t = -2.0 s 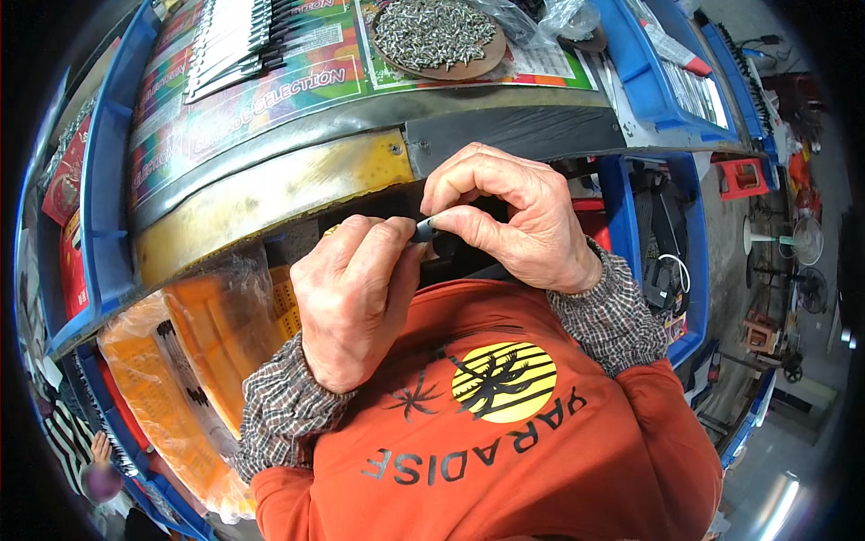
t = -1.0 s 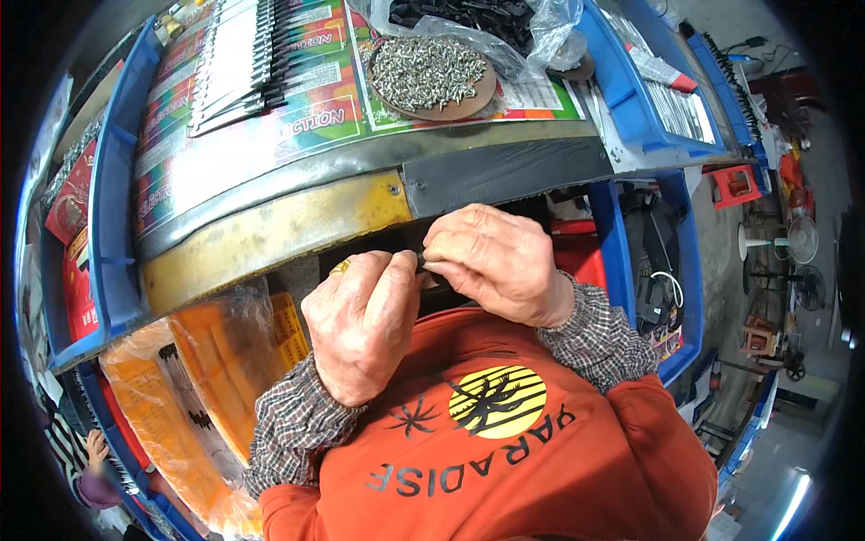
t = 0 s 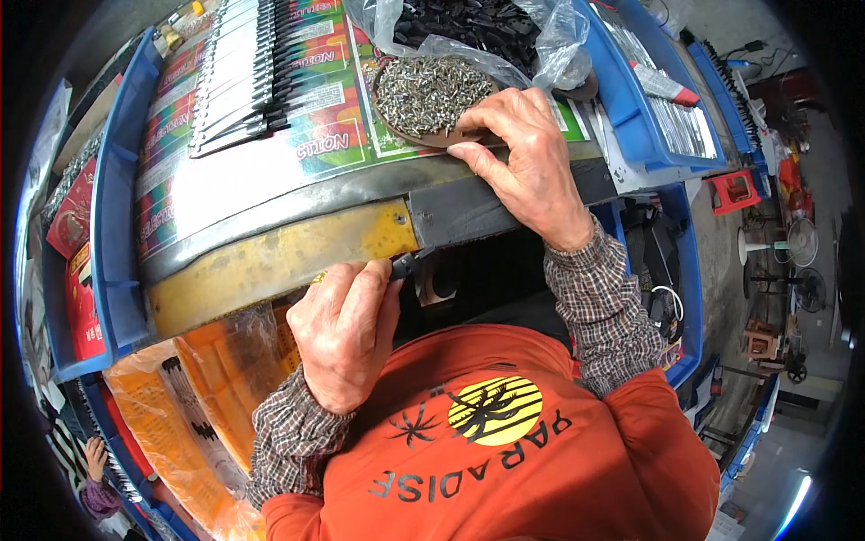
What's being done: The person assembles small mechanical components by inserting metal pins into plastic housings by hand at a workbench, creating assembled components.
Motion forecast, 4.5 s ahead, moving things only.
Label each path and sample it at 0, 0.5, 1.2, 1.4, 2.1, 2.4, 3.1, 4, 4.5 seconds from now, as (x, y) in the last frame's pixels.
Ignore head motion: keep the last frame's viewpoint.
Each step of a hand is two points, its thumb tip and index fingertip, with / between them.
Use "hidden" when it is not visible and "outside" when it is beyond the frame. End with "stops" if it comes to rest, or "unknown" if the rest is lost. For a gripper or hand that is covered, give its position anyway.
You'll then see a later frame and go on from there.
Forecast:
metal compass assembly with black head: (401, 266) (404, 266) (415, 282) (419, 287) (413, 280) (400, 253) (246, 55) outside outside
small silver pin: hidden (456, 138) (424, 279) (425, 281) hidden hidden hidden hidden hidden
left hand: (387, 286)/(387, 268) (387, 287)/(387, 269) (402, 299)/(400, 286) (406, 302)/(403, 289) (402, 300)/(404, 283) (382, 274)/(377, 261) (243, 67)/(230, 63) outside outside
right hand: (459, 149)/(469, 125) (470, 143)/(466, 135) (431, 282)/(438, 272) (436, 285)/(443, 276) (438, 305)/(429, 288) (462, 228)/(470, 217) (459, 195)/(467, 184) (466, 249)/(465, 228) (463, 262)/(464, 234)

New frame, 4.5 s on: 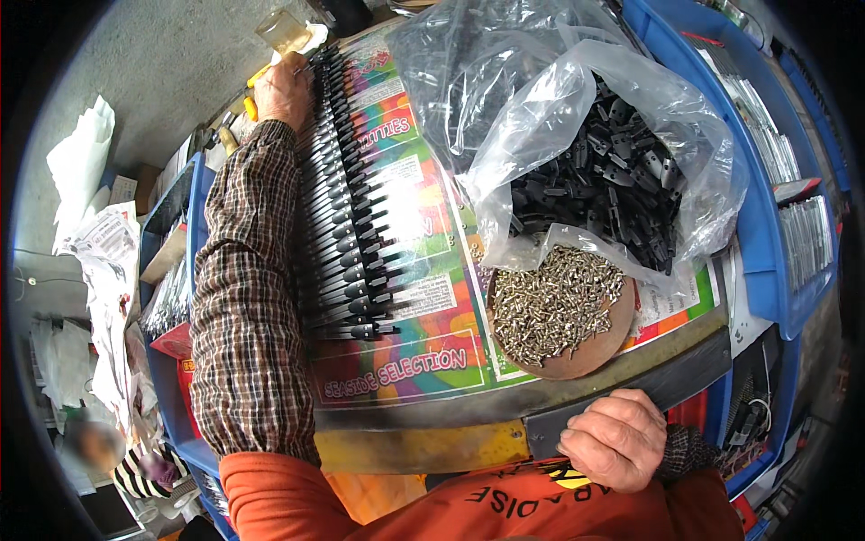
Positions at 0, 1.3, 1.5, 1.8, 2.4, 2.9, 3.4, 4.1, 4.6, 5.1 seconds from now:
left hand: (305, 69)/(301, 63) (296, 73)/(294, 59) (279, 80)/(281, 68) (252, 103)/(253, 98) (173, 260)/(173, 253) (210, 352)/(209, 349) (201, 332)/(197, 326) (174, 332)/(168, 321) (239, 352)/(232, 339) (308, 378)/(306, 373)
right hand: (564, 446)/(568, 434) (566, 441)/(567, 428) (568, 434)/(570, 423) (565, 423)/(565, 421) (570, 395)/(576, 397) (580, 380)/(581, 385) (613, 388)/(620, 397) (792, 224)/(789, 209) (779, 204)/(769, 181) (775, 201)/(771, 177)

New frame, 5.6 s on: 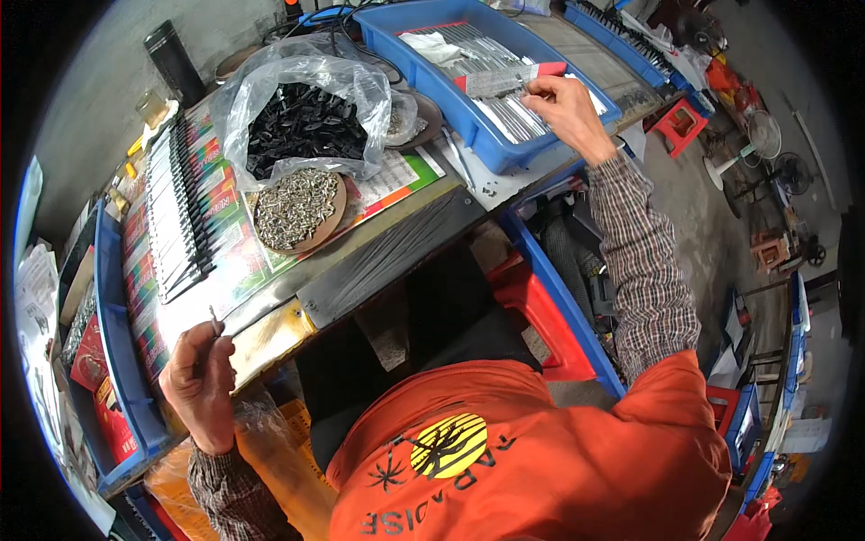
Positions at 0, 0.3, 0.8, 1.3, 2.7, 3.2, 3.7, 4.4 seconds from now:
slim metal compass leg: (214, 319) (262, 317) (323, 329) (327, 329) (334, 336) stops
slim metal compass leg: (522, 93) (493, 123) (366, 311) (348, 331) (346, 337) stops
left hand: (222, 340)/(218, 332) (259, 334)/(262, 328) (333, 347)/(327, 340) (333, 344)/(333, 331) stops
right hand: (524, 105)/(530, 99) (486, 134)/(485, 124) (374, 337)/(341, 307) (355, 355)/(322, 313) (353, 358)/(321, 317) (352, 356)/(321, 315) (355, 356)/(322, 317) (351, 350)/(318, 313)

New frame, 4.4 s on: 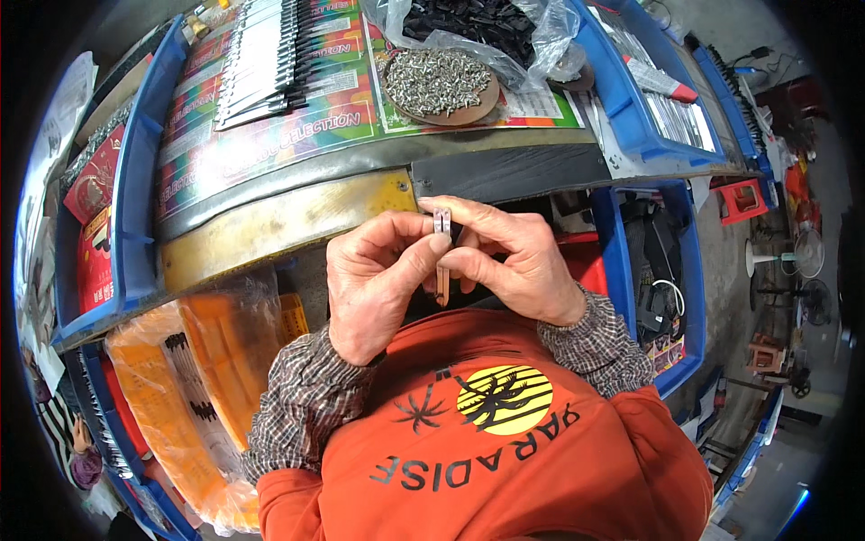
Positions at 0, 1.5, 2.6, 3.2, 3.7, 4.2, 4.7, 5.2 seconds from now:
slim metal compass leg: (438, 226) (411, 216) (422, 222) (438, 249) (432, 265) (435, 279) hidden hidden
slim metal compass leg: (446, 230) (415, 220) (425, 229) (440, 255) (444, 265) (438, 281) hidden hidden
black plastic compass head: hidden hidden (508, 128) (468, 230) (454, 247) (451, 270) (456, 283) (454, 291)
left hand: (436, 236)/(443, 227) (397, 232)/(400, 215) (407, 242)/(406, 228) (426, 267)/(425, 252) (425, 271)/(430, 256) (429, 283)/(432, 269) (433, 297)/(437, 282) (436, 302)/(436, 290)
right hand: (449, 251)/(429, 196) (492, 38)/(498, 36) (499, 126)/(493, 114) (478, 238)/(466, 215) (468, 249)/(453, 234) (462, 263)/(447, 255) (459, 288)/(453, 272) (458, 294)/(455, 277)

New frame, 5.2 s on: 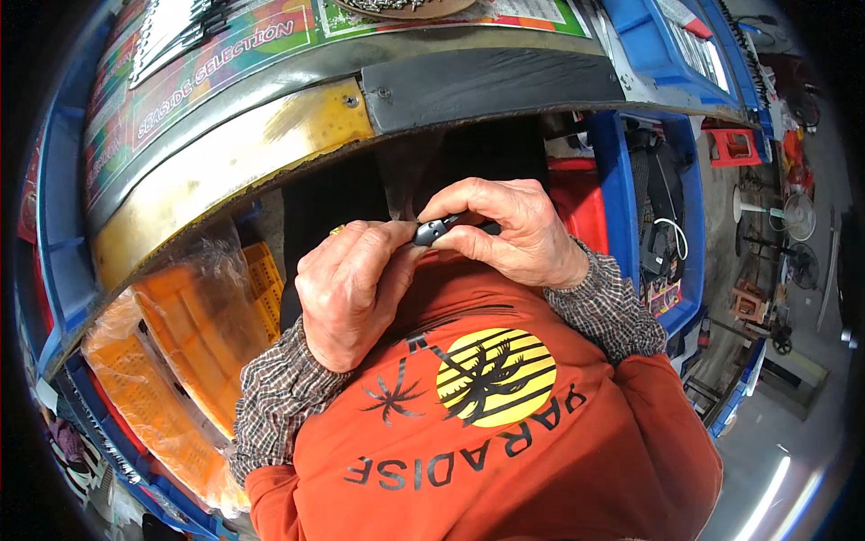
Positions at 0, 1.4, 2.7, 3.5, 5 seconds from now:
black plastic compass head: (430, 233) (435, 228) (371, 177) (383, 183) (409, 208)
small silver pin: hidden hidden (445, 19) (419, 92) (410, 200)
left hand: (409, 247)/(407, 233) (415, 242)/(414, 226) (349, 197)/(343, 181) (365, 212)/(355, 188) (395, 230)/(393, 208)
right hand: (435, 237)/(430, 215) (442, 233)/(436, 216) (456, 35)/(463, 1) (432, 99)/(443, 81) (426, 201)/(425, 183)

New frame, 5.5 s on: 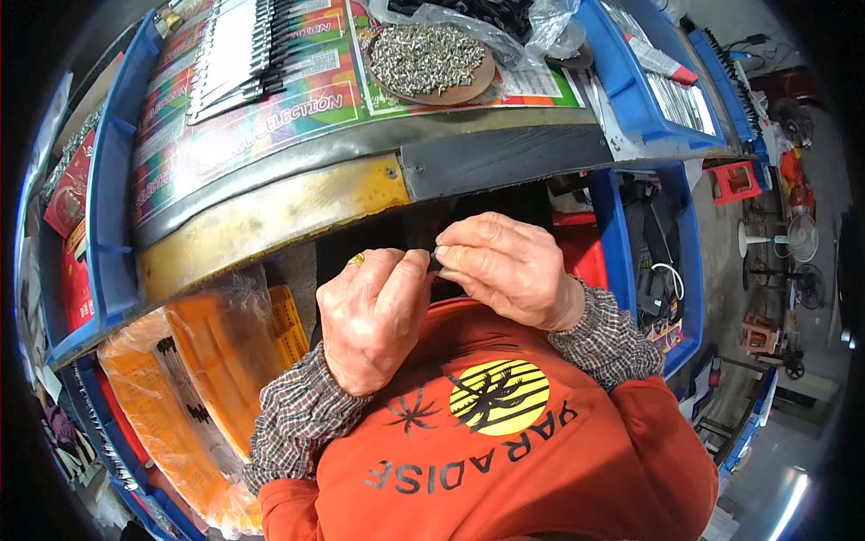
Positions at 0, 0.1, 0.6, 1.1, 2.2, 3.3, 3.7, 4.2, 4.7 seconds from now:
black plastic compass head: (434, 262) (433, 252) (398, 229) hidden (397, 237) (410, 254) (406, 251) (408, 246) (405, 244)
small silver pin: hidden hidden hidden hidden (436, 105) (416, 245) hidden hidden hidden
left hand: (418, 276)/(421, 256) (417, 269)/(420, 246) (379, 251)/(379, 229) unknown
right hand: (448, 273)/(447, 251) (447, 254)/(450, 233) (455, 113)/(457, 89) (433, 115)/(445, 92) (446, 105)/(448, 97) (426, 247)/(434, 240) (422, 250)/(428, 241) (431, 257)/(425, 234) (432, 263)/(420, 248)

